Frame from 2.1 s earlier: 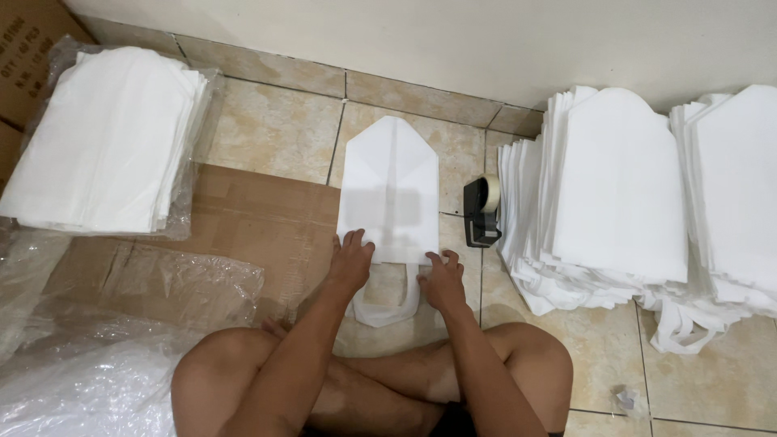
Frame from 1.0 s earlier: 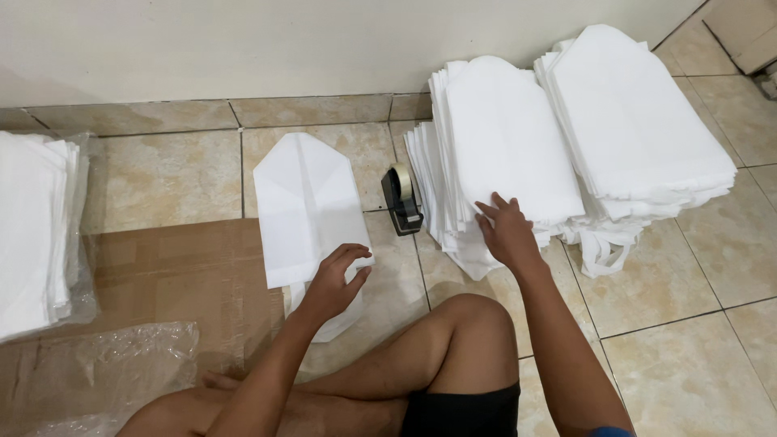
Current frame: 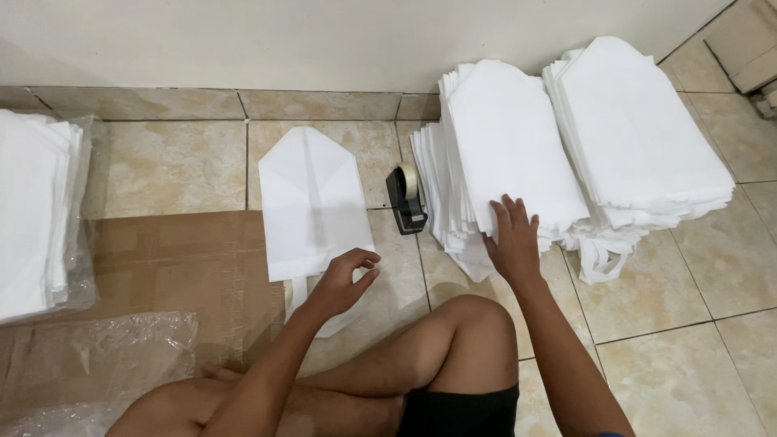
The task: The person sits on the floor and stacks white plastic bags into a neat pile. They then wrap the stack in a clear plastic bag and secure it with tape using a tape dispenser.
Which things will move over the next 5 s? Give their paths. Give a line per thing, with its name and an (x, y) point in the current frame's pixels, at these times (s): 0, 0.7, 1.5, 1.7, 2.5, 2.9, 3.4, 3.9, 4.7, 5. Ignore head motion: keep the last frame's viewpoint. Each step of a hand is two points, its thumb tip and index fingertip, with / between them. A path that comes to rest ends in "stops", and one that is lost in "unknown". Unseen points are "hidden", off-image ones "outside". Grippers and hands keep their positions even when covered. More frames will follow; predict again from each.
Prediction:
white bag with handles: (514, 148) (527, 154) (342, 187) (307, 197) stops
left hand: (373, 272)/(379, 261) (501, 244)/(495, 213) (291, 197)/(275, 139) (241, 236)/(260, 236) (275, 275)/(263, 268) (273, 271)/(257, 261) (269, 274)/(257, 259) (270, 273)/(262, 263) stops
right hand: (487, 235)/(493, 203) (598, 197)/(594, 177) (430, 234)/(446, 180) (359, 239)/(359, 216) (357, 243)/(362, 227) (357, 239)/(362, 222) (359, 243)/(365, 226) (362, 249)/(374, 238) (361, 242)/(368, 234) (362, 240)/(370, 230)

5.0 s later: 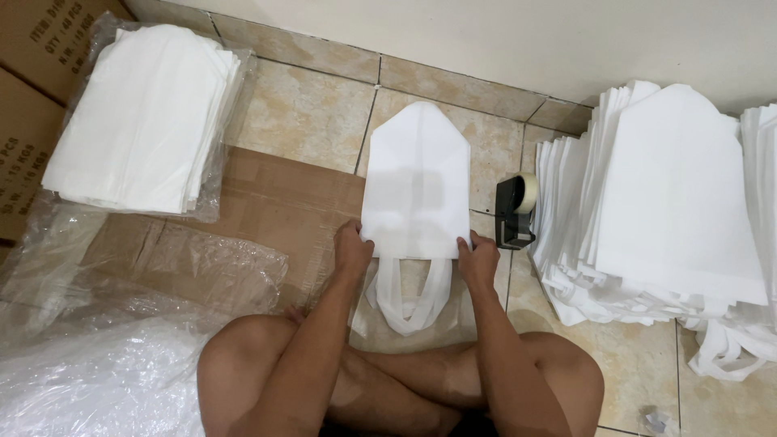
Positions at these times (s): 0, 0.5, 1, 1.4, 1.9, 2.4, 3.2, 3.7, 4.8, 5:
white bag with handles: (680, 194) (680, 194) (680, 194) (680, 194) (680, 194) (680, 194) (680, 194) (685, 211) (546, 194) (461, 154)
left hand: (366, 241)/(361, 230) (367, 237)/(362, 225) (369, 236)/(364, 223) (373, 235)/(375, 227) (389, 240)/(379, 230) (436, 233)/(438, 220) (608, 260)/(618, 246) (635, 240)/(612, 226) (564, 187)/(568, 128) (418, 162)/(426, 152)
right hand: (461, 239)/(471, 232) (457, 245)/(470, 239) (462, 243)/(475, 231) (464, 242)/(477, 224) (454, 250)/(461, 234) (479, 250)/(482, 235) (624, 271)/(621, 258) outside (702, 308)/(716, 215) (524, 239)/(554, 185)

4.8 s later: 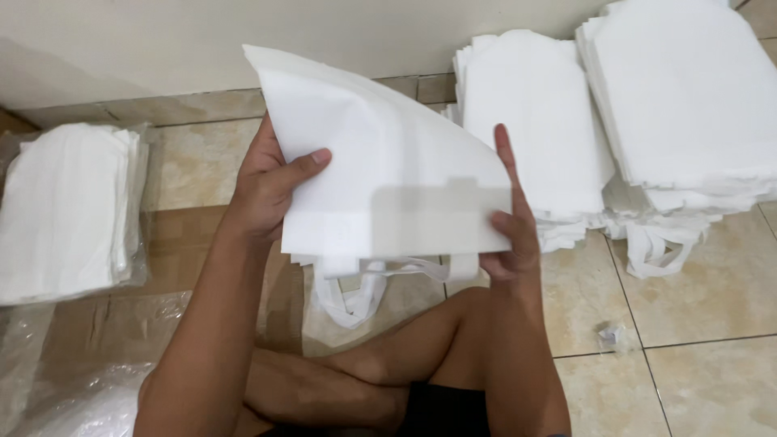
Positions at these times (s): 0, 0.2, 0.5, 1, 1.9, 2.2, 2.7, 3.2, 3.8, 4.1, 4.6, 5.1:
white bag with handles: (382, 164) (327, 155) (335, 192) (333, 192) (338, 193) stops
white bag with handles: (531, 125) (531, 125) (531, 125) (531, 125) (531, 125) (531, 125) (531, 125) (531, 125) (534, 129) (542, 128) (534, 122) (402, 97)
left hand: (326, 152)/(311, 105) (260, 172)/(276, 162) (311, 260)/(293, 247) (299, 261)/(288, 256) (296, 258)/(290, 247) (297, 257)/(293, 248) (319, 232)/(317, 224) (462, 191)/(456, 181) (483, 172)/(470, 161) (484, 159)/(475, 161) (496, 142)/(495, 135) (353, 155)/(336, 105)
right hand: (489, 215)/(503, 134) (381, 209)/(397, 155) (367, 244)/(369, 210) (371, 237)/(384, 209) (380, 239)/(396, 223) (379, 240)/(396, 223) (379, 230)/(392, 215) (567, 202)/(578, 193) (577, 198)/(602, 197) (615, 191)/(619, 188) (599, 195)/(595, 210) (452, 183)/(475, 138)

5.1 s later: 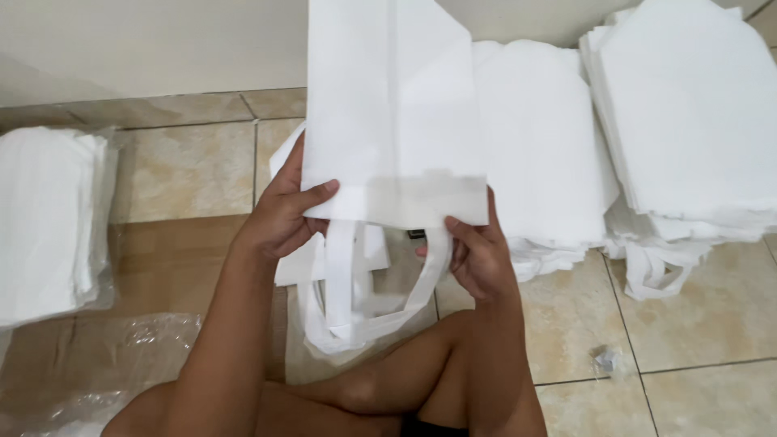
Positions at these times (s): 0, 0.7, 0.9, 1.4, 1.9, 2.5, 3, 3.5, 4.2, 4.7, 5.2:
white bag with handles: (391, 112) (322, 204) (322, 204) (322, 204) (322, 203) (328, 204) (328, 204) (328, 204) (328, 204) hidden hidden
white bag with handles: (538, 146) (538, 146) (538, 146) (538, 146) (538, 146) (538, 146) (538, 146) (533, 152) (475, 129) (335, 147) (320, 205)
left hand: (335, 183)/(316, 123) (286, 266)/(272, 251) (285, 266)/(272, 255) (288, 272)/(275, 257) (287, 269)/(272, 255) (349, 234)/(343, 224) (466, 201)/(453, 186) (473, 196)/(459, 190) (429, 179)/(422, 173) (257, 188)/(264, 176) (282, 255)/(267, 237)
right hand: (446, 215)/(472, 163) (362, 266)/(376, 260) (362, 268)/(386, 244) (368, 267)/(386, 242) (368, 267)/(382, 247) (381, 254)/(385, 233) (583, 221)/(609, 216) (597, 215)/(620, 209) (577, 268)/(593, 287) (403, 247)/(413, 220) (358, 266)/(373, 241)

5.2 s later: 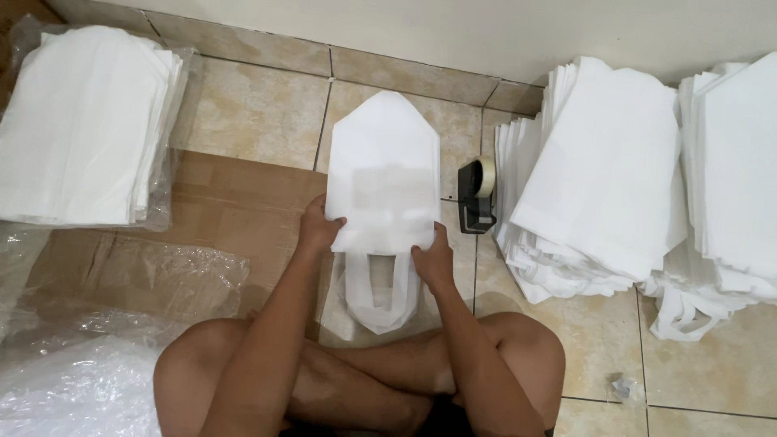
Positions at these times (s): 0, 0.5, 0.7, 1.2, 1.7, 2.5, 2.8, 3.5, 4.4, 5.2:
white bag with handles: (385, 177) (385, 177) (384, 177) (386, 177) (386, 177) (401, 181) (401, 181) (401, 181) (401, 181) hidden
white bag with handles: (601, 174) (601, 174) (601, 174) (601, 174) (601, 174) (601, 174) (601, 174) (605, 170) (528, 112) (384, 178)
left hand: (344, 217)/(330, 196) (343, 218)/(330, 198) (346, 215)/(331, 193) (333, 219)/(318, 204) (337, 229)/(329, 210) (353, 203)/(346, 189) (428, 218)/(427, 203) (565, 198)/(560, 194) (460, 185)/(456, 148) (336, 236)/(324, 223)
right hand: (416, 246)/(432, 225) (422, 242)/(443, 227) (419, 245)/(441, 231) (420, 239)/(441, 230) (421, 239)/(435, 231) (451, 236)/(458, 218) (595, 235)/(607, 224) (656, 251)/(673, 255) (574, 228)/(601, 231) (411, 248)/(425, 232)

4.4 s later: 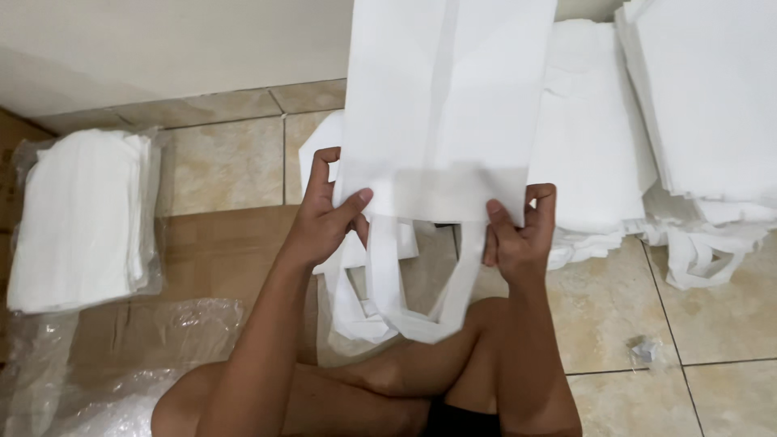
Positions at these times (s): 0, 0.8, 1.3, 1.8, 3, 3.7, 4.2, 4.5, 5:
white bag with handles: (443, 97) (344, 196) (349, 193) (351, 193) (357, 192) (354, 193) (356, 196) (350, 195) (344, 192)
left hand: (361, 193)/(348, 159) (308, 262)/(297, 252) (310, 260)/(299, 250) (314, 262)/(297, 245) (309, 237)/(294, 222) (318, 247)/(302, 237) (321, 249)/(314, 242) (318, 246)/(309, 234) (309, 238)/(301, 223)
right hand: (495, 204)/(521, 200) (376, 256)/(390, 238) (389, 251)/(411, 227) (390, 240)/(410, 223) (392, 222)/(418, 203) (385, 240)/(408, 225) (388, 242)/(417, 221) (383, 236)/(411, 217) (384, 227)/(405, 220)

